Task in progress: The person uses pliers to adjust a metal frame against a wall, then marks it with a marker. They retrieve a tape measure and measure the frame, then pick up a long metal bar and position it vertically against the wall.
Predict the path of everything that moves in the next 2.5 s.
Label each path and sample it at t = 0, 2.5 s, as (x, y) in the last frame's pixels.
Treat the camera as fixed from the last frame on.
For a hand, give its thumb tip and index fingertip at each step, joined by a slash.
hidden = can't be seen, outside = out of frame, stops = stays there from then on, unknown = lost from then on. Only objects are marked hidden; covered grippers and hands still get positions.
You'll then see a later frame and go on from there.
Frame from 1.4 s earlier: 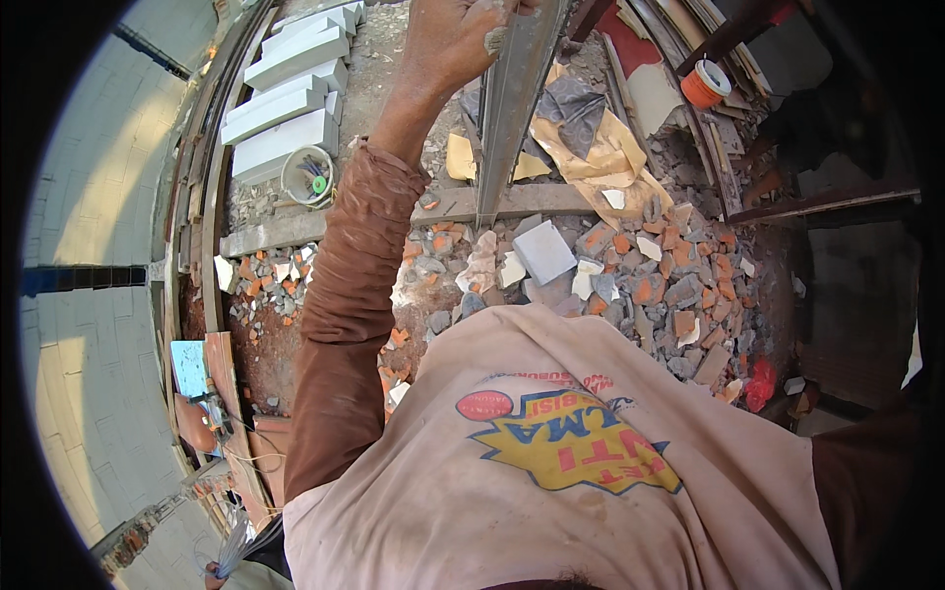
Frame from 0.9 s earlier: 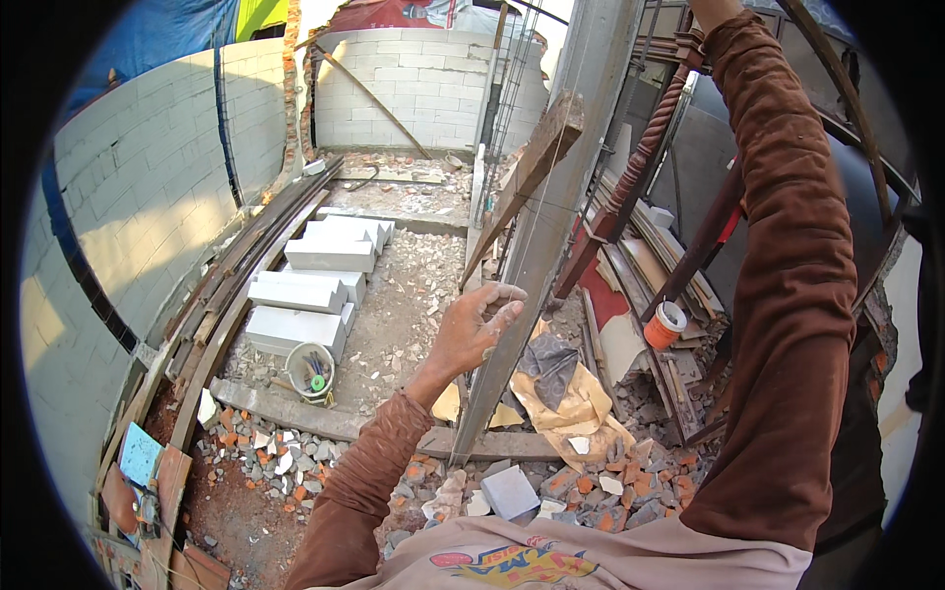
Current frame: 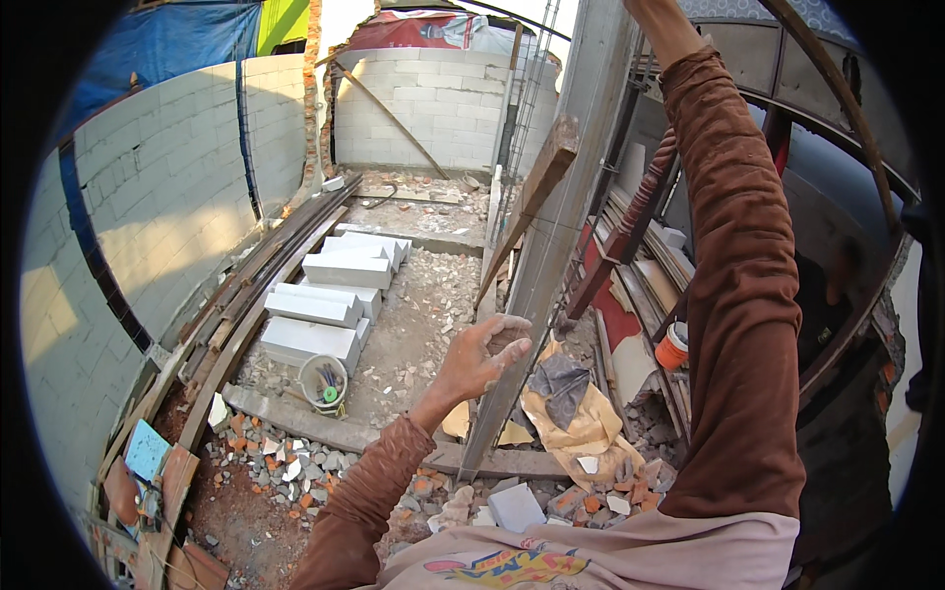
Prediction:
right hand: outside (506, 399)/(488, 417)

